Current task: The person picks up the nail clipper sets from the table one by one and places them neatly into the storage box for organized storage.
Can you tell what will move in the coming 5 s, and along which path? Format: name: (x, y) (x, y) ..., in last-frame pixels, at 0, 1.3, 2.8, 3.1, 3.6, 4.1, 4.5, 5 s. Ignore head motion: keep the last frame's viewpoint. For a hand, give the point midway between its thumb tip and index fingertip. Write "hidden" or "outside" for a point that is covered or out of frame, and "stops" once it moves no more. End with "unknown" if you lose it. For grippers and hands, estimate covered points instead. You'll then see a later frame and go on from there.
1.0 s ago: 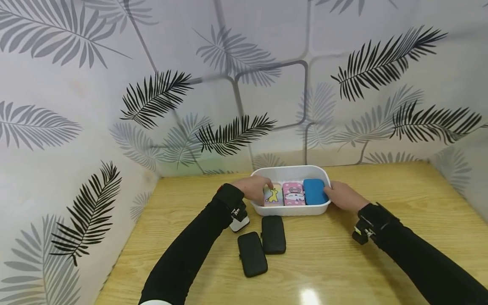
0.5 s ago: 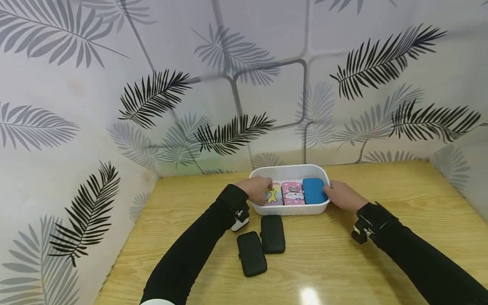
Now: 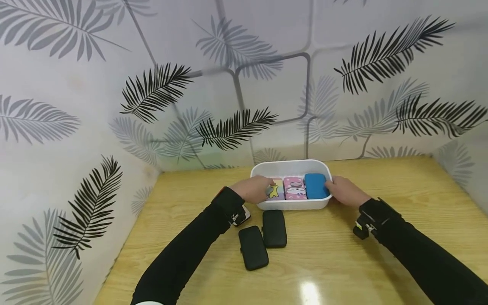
black nail clipper case: (274, 229) (278, 229) (298, 223) (304, 199) (311, 180) (315, 185) stops
left hand: (271, 188) (280, 226) (301, 221) (306, 198) (311, 179) (314, 182) (319, 183) (320, 181)

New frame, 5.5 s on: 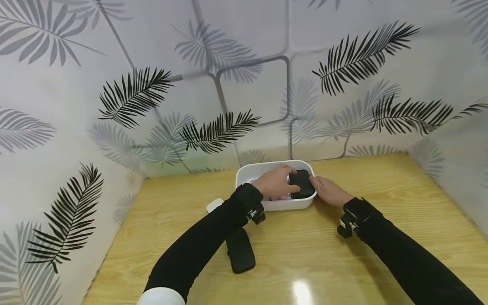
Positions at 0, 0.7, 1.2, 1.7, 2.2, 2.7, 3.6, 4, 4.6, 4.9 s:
black nail clipper case: (240, 251) (240, 251) (245, 252) (247, 250) (267, 220) (280, 184) (272, 187) (274, 186) (279, 187) (280, 187)
left hand: (295, 179) (263, 218) (254, 245) (254, 245) (274, 220) (285, 180) (270, 185) (270, 186) (274, 186) (274, 187)

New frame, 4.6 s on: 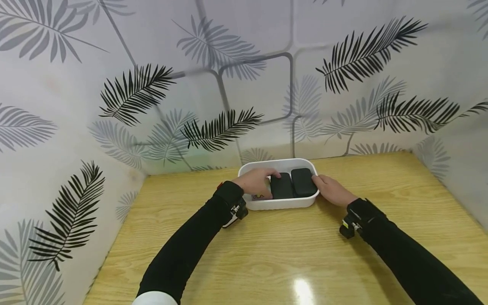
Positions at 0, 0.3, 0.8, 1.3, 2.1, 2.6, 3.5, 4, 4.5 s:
white nail clipper case: (229, 220) (229, 220) (229, 220) (229, 220) (225, 211) (225, 189) (258, 182) (262, 186) (261, 188)
left hand: (276, 185) (276, 185) (265, 176) (237, 187) (234, 206) (233, 187) (262, 181) (268, 185) (268, 182)

